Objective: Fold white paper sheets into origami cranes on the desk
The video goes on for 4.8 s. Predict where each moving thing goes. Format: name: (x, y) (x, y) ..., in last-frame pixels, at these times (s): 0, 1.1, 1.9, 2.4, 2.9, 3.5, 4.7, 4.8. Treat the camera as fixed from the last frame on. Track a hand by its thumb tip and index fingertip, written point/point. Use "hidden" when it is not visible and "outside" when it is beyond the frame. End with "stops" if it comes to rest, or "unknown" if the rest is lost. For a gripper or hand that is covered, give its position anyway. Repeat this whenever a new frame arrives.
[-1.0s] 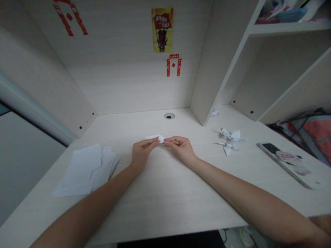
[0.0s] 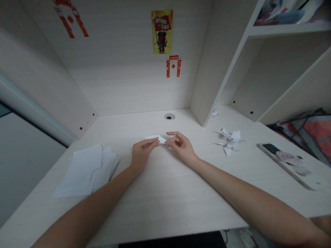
left hand: (159, 143)/(158, 139) (157, 142)/(147, 141) (159, 144)/(153, 132) (158, 145)/(158, 133) (160, 146)/(162, 140) stops
right hand: (167, 142)/(167, 134) (165, 144)/(168, 139) (163, 151)/(163, 148) (162, 152)/(159, 145) (166, 145)/(164, 138) (165, 146)/(164, 138) (165, 145)/(165, 145) (165, 145)/(164, 144)

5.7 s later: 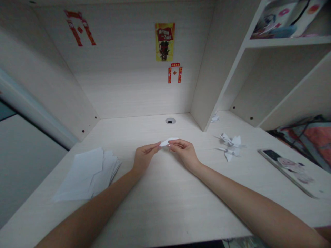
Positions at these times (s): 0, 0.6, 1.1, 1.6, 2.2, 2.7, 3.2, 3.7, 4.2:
left hand: (161, 148)/(160, 143) (162, 148)/(161, 143) (161, 147)/(161, 143) (160, 146)/(160, 141) (166, 152)/(165, 148) (165, 151)/(164, 147) (166, 152)/(164, 146) (166, 152)/(167, 151) (168, 154)/(168, 157)
right hand: (169, 146)/(169, 143) (169, 145)/(169, 143) (170, 145)/(170, 143) (170, 144)/(170, 143) (168, 147)/(172, 147) (168, 148)/(174, 141) (167, 148)/(175, 145) (171, 143)/(178, 141) (168, 146)/(167, 149)

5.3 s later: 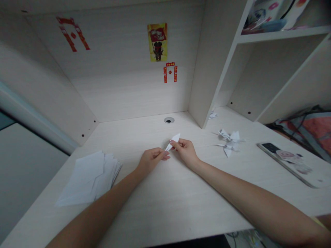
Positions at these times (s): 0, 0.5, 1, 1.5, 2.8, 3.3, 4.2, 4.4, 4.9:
partly folded white paper crane: (173, 142) (173, 142) (181, 134) (166, 150) (157, 145) (157, 145) (159, 144) stops
left hand: (168, 153)/(169, 156) (167, 153)/(167, 158) (168, 155)/(167, 159) (164, 151)/(165, 153) (160, 146)/(159, 151) (159, 145)/(158, 151) (163, 149)/(163, 151) (162, 149)/(164, 152) (163, 150)/(166, 152)
right hand: (170, 141)/(172, 148) (171, 141)/(172, 148) (178, 135)/(177, 140) (164, 154)/(169, 157) (163, 154)/(164, 158) (164, 153)/(164, 160) (166, 150)/(164, 148) stops

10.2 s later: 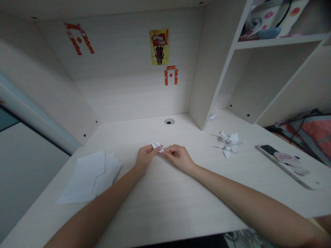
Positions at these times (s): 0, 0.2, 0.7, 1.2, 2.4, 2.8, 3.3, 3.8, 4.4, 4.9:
right hand: (163, 152)/(163, 156) (167, 148)/(163, 151) (165, 151)/(161, 147) (164, 154)/(161, 148) (165, 155)/(160, 150) (165, 155)/(160, 150) (161, 158)/(164, 160) (163, 155)/(163, 158) (165, 156)/(163, 152) (165, 158)/(160, 152)

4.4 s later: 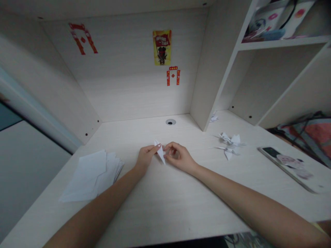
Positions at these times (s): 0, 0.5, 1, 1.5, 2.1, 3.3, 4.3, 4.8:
left hand: (161, 146)/(162, 152) (163, 148)/(164, 155) (161, 148)/(163, 155) (163, 150)/(165, 155) (165, 152)/(164, 158) (164, 151)/(165, 152) (160, 145)/(162, 150) (162, 148)/(163, 154)

